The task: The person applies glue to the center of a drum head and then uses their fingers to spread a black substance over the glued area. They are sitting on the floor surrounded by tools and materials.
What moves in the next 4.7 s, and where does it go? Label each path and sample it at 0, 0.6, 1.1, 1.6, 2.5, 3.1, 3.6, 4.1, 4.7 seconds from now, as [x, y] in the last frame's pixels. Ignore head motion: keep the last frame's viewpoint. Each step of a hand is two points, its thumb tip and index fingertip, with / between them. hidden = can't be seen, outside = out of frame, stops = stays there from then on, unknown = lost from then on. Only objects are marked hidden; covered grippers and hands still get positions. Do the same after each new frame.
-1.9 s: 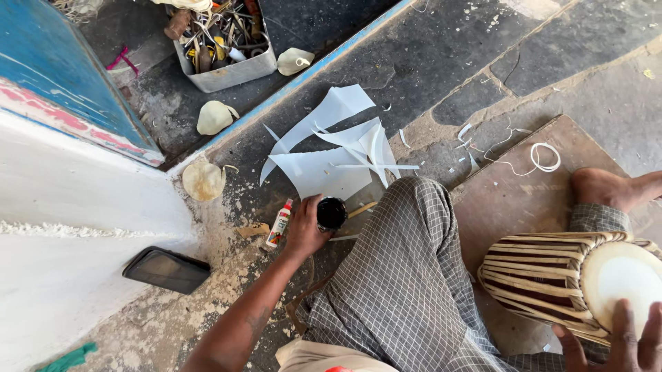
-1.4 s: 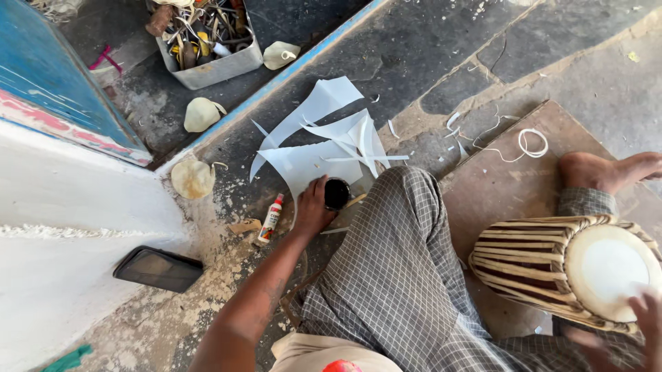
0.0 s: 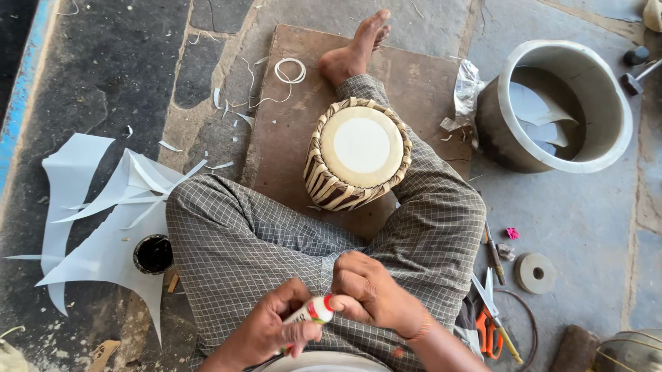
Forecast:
white glue bottle with red nozzle: [308, 314] [319, 277] [322, 239] [334, 143] [379, 116] [393, 122] [394, 122] [400, 130] [257, 178]
small clear glue cap: [336, 303] [369, 266] [496, 214] hidden hidden hidden hidden hidden hidden
left hand: [316, 325]/[312, 310] [327, 294]/[332, 268] [320, 258]/[327, 231] [329, 156]/[311, 132] [375, 128]/[355, 110] [387, 125]/[366, 117] [387, 125]/[366, 116] [397, 139]/[377, 119] [235, 176]/[247, 176]
right hand: [331, 298]/[339, 289] [363, 277]/[361, 251] [493, 216]/[497, 212] [459, 245]/[462, 237] [438, 254]/[448, 241] [479, 239]/[483, 233] [464, 238]/[467, 233] [467, 238]/[468, 234] [471, 264]/[479, 250]

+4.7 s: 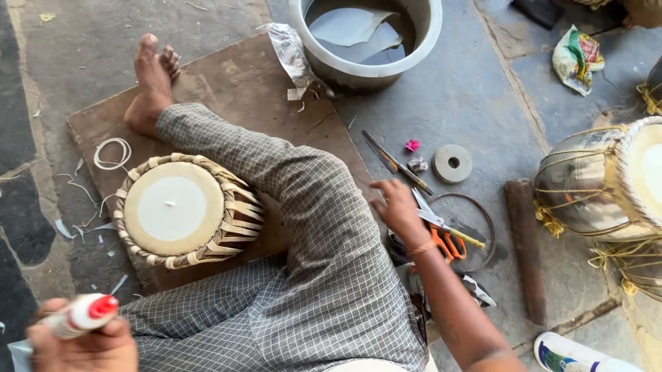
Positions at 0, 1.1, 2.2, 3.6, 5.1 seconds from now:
white glue bottle with red nozzle: [74, 319] [211, 327] [206, 332] [208, 350] [226, 361]
small clear glue cap: hidden [259, 298] [262, 283] [268, 290] [282, 317]
left hand: [49, 335]/[73, 319] [192, 339]/[189, 323] [200, 347]/[190, 332] [216, 361]/[189, 357] [216, 366]/[211, 360]
right hand: [376, 202]/[375, 186] [270, 305]/[260, 289] [273, 288]/[262, 272] [268, 294]/[264, 282] [270, 320]/[288, 313]

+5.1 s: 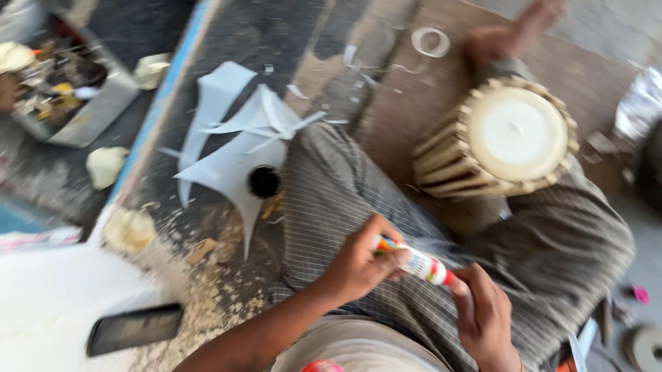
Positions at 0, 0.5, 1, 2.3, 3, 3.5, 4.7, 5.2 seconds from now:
white glue bottle with red nozzle: [412, 260] [405, 254] [404, 254] [399, 248] [403, 253] [398, 253] hidden hidden
small clear glue cap: [458, 284] [453, 275] [452, 269] [453, 260] [454, 269] [449, 265] hidden hidden
left hand: [407, 256]/[398, 245] [398, 246]/[390, 241] [397, 246]/[388, 242] [395, 242]/[383, 236] [400, 251]/[389, 241] [390, 250]/[380, 242] unknown
right hand: [460, 278]/[453, 284] [457, 279]/[446, 274] [440, 275]/[451, 260] [452, 275]/[467, 256] [465, 268]/[449, 267] [451, 269]/[450, 265] outside outside

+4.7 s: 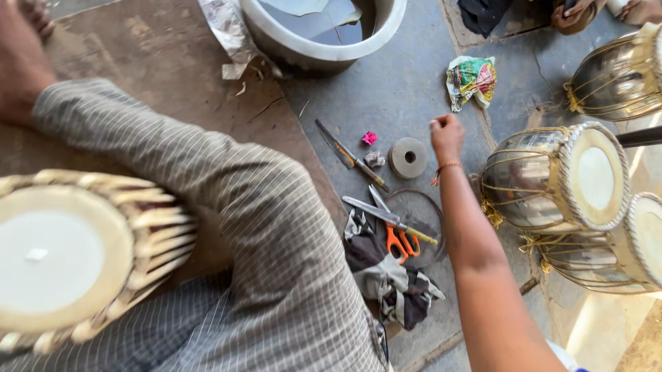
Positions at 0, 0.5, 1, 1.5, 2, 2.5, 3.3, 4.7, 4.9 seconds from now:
crumpled colorful plastic packet: [471, 82] [472, 89] [457, 124] outside outside outside outside outside outside
right hand: [431, 116]/[436, 117] [456, 98]/[462, 97] [506, 106]/[503, 109] [349, 354]/[352, 350] [319, 368]/[309, 353] outside/[294, 338] [308, 364]/[307, 355] [340, 360]/[321, 349] [339, 341]/[310, 332]

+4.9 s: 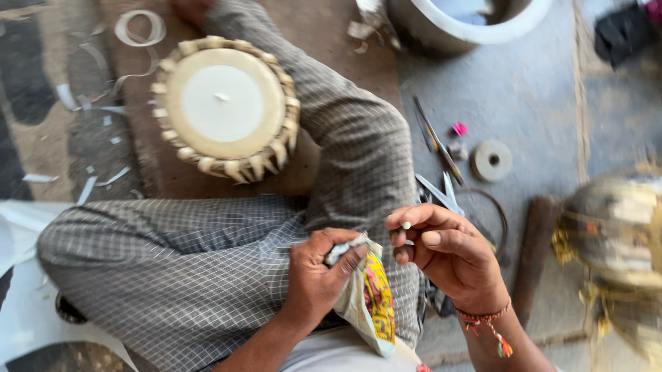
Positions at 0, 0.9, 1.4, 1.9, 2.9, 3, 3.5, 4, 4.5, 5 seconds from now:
crumpled colorful plastic packet: [368, 292] [360, 285] [433, 258] [454, 166] [445, 166] [444, 168] [450, 167] stops
left hand: [365, 250]/[360, 243] [359, 255]/[358, 248] [480, 237]/[478, 221] [464, 168]/[462, 171] [439, 184]/[441, 184] [439, 184]/[440, 185] [449, 180]/[455, 175] [437, 196]/[448, 182] [438, 196]/[448, 184] [437, 202]/[444, 189]
right hand: [430, 233]/[406, 219] [275, 128]/[246, 102] [539, 142]/[525, 123] [599, 168]/[602, 153] outside outside outside/[647, 59] [645, 48]/[645, 36] outside outside/[658, 105]

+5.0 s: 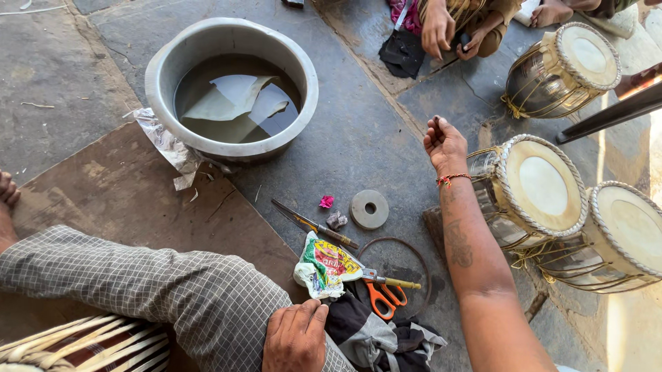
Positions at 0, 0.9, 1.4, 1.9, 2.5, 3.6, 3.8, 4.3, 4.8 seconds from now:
wooden tabla drum with leather straps: [83, 349] [83, 349] [83, 349] [83, 349] [83, 349] [156, 306] [165, 298] [173, 291] [180, 286]
left hand: [323, 321]/[323, 305] [317, 322]/[318, 308] [317, 321]/[318, 311] [315, 319]/[317, 307] [319, 315]/[320, 301] outside outside outside outside
right hand: [443, 119]/[438, 118] [469, 97]/[466, 95] [465, 78]/[460, 83] [453, 63]/[448, 68] [360, 160]/[357, 162] outside outside outside outside

